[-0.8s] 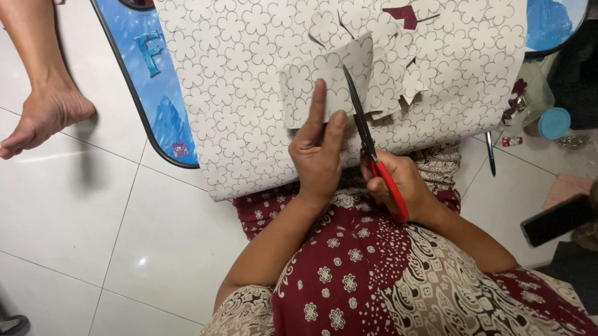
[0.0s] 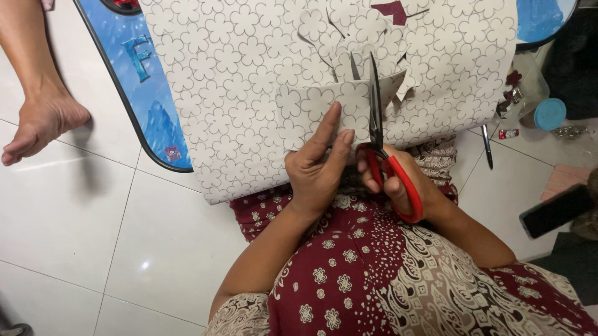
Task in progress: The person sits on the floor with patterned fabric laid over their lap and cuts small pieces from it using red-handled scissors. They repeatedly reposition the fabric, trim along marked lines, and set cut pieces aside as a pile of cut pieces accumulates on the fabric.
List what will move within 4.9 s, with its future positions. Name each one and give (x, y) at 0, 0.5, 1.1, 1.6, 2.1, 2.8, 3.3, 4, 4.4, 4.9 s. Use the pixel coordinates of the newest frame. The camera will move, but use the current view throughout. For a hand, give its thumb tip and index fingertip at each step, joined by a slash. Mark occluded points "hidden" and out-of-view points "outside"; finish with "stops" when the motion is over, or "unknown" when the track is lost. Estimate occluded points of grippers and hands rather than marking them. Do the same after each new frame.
red-handled scissors: (377, 145) (376, 143) (379, 140) (382, 136) (350, 153) (354, 152) (356, 150) (358, 147) (363, 147) (374, 141)
small flower-patterned fabric piece: (332, 112) (323, 113) (327, 117) (333, 116) (247, 89) (309, 93) (313, 90) (315, 87) (318, 90) (337, 109)
left hand: (347, 138)/(335, 108) (343, 136)/(330, 106) (350, 141)/(334, 107) (351, 143)/(340, 109) (276, 114)/(255, 92) (327, 118)/(310, 86) (331, 117)/(310, 86) (329, 118)/(321, 94) (323, 113)/(306, 88) (342, 128)/(333, 99)
right hand: (399, 184)/(361, 170) (397, 183)/(374, 175) (399, 178)/(353, 158) (397, 173)/(358, 170) (363, 188)/(353, 179) (368, 194)/(343, 172) (372, 193)/(356, 182) (366, 187)/(362, 184) (382, 187)/(354, 175) (392, 179)/(362, 167)

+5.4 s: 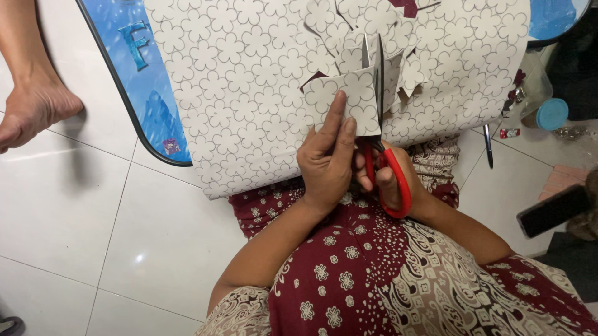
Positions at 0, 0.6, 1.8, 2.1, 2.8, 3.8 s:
red-handled scissors: (378, 133) (353, 150) (359, 148) (359, 146) (367, 148) (366, 147)
small flower-patterned fabric piece: (341, 105) (269, 67) (330, 76) (328, 76) (337, 99) (330, 103)
left hand: (353, 128)/(343, 96) (282, 99)/(250, 68) (333, 113)/(312, 84) (333, 112)/(312, 81) (345, 121)/(331, 88) (337, 119)/(319, 87)
right hand: (392, 177)/(360, 166) (366, 187)/(347, 177) (370, 189)/(353, 168) (370, 187)/(363, 176) (387, 189)/(348, 165) (383, 192)/(367, 180)

